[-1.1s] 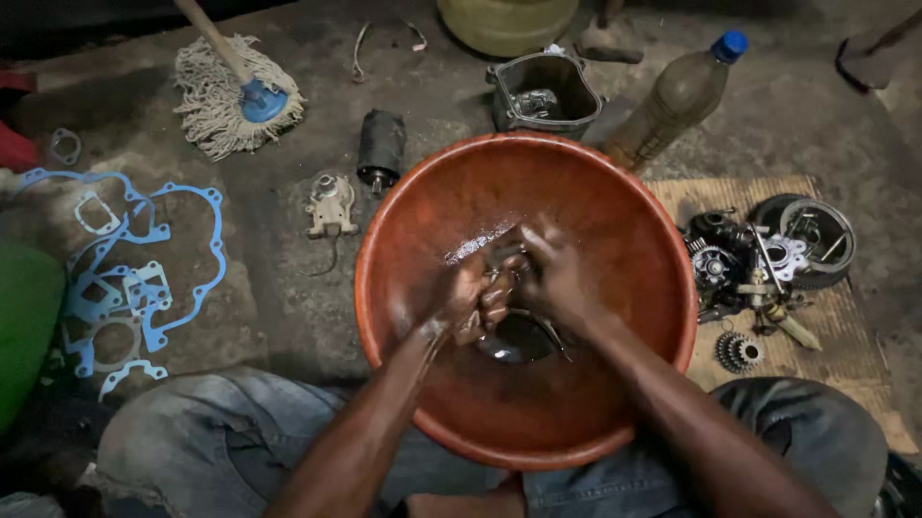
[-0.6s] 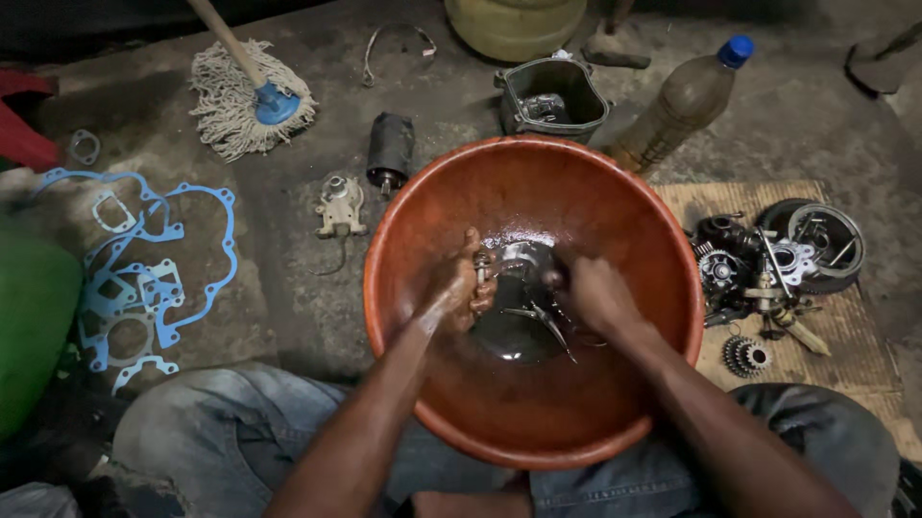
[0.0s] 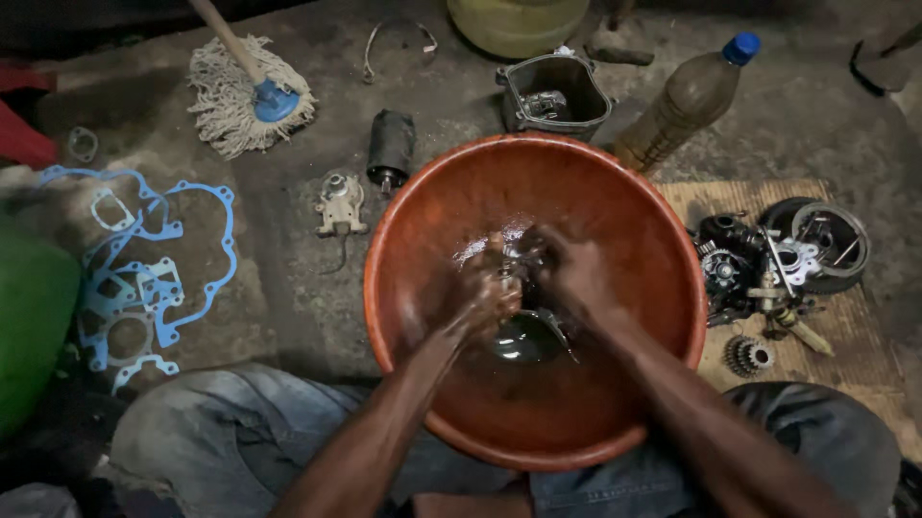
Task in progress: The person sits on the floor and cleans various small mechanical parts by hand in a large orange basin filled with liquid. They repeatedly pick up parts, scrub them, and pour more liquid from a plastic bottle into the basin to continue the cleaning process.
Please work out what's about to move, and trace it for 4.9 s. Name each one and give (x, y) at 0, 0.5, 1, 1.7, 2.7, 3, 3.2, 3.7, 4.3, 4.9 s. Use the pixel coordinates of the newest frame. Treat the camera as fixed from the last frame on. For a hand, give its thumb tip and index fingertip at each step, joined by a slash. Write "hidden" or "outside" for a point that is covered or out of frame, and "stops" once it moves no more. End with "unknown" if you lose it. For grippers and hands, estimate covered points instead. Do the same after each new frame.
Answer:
small metal shaft: (506, 281) (501, 276) (479, 262) (481, 263) (479, 263) (474, 263) (477, 264) (477, 264) (480, 270) (506, 281)
small scrubbing brush with metal ferrule: (536, 259) (532, 265) (577, 281) (520, 273) (514, 271) (507, 274) (506, 276) (506, 276) (533, 273) (526, 263)
left hand: (487, 238)/(511, 272) (482, 231)/(512, 268) (454, 233)/(487, 247) (460, 247)/(474, 251) (460, 239)/(463, 254) (455, 234)/(457, 251) (456, 232)/(456, 252) (456, 229)/(453, 251) (461, 234)/(460, 254) (505, 245)/(521, 266)
right hand: (536, 265)/(528, 228) (540, 271)/(529, 230) (578, 288)/(586, 280) (524, 262)/(547, 244) (529, 283)/(523, 260) (525, 274)/(522, 260) (522, 284)/(520, 255) (526, 279)/(521, 268) (546, 284)/(534, 246) (532, 277)/(538, 227)

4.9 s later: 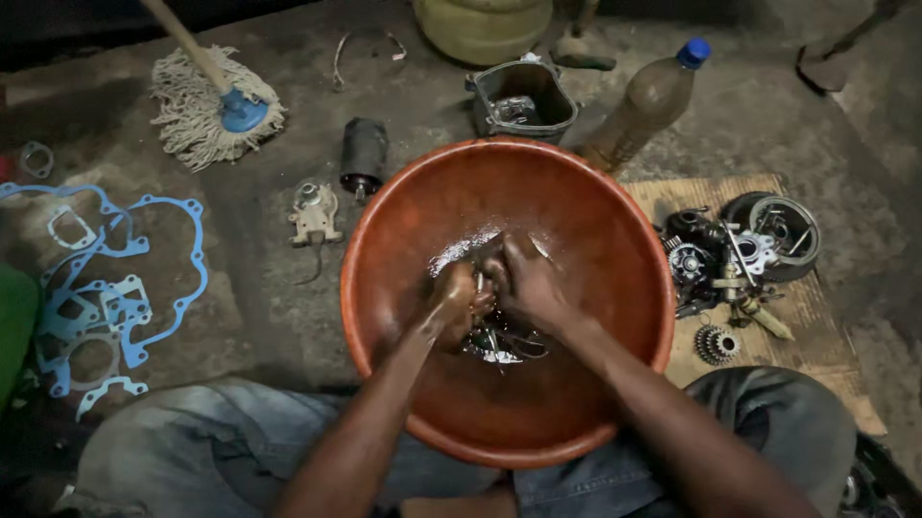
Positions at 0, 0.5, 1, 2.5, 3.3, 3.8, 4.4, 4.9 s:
plastic bottle with blue cap: (645, 108) (645, 108) (645, 108) (645, 108) (645, 108) (606, 117) (631, 150) (637, 147)
small metal shaft: (480, 285) (482, 282) (484, 279) (479, 278) (464, 255) (466, 262) (484, 267) (486, 270)
small scrubbing brush with metal ferrule: (497, 266) (507, 260) (510, 259) (499, 259) (545, 328) stops
left hand: (477, 251)/(494, 270) (469, 247)/(486, 271) (480, 252)/(485, 276) (472, 247)/(490, 263) (455, 227)/(469, 232) (459, 233)/(479, 235) (477, 244)/(493, 249) (472, 244)/(495, 248)
right hand: (505, 280)/(508, 231) (515, 277)/(514, 225) (516, 265)/(506, 229) (509, 273)/(502, 232) (699, 141)/(659, 140) (623, 122)/(639, 97) (641, 130)/(637, 149) (646, 138)/(642, 176)

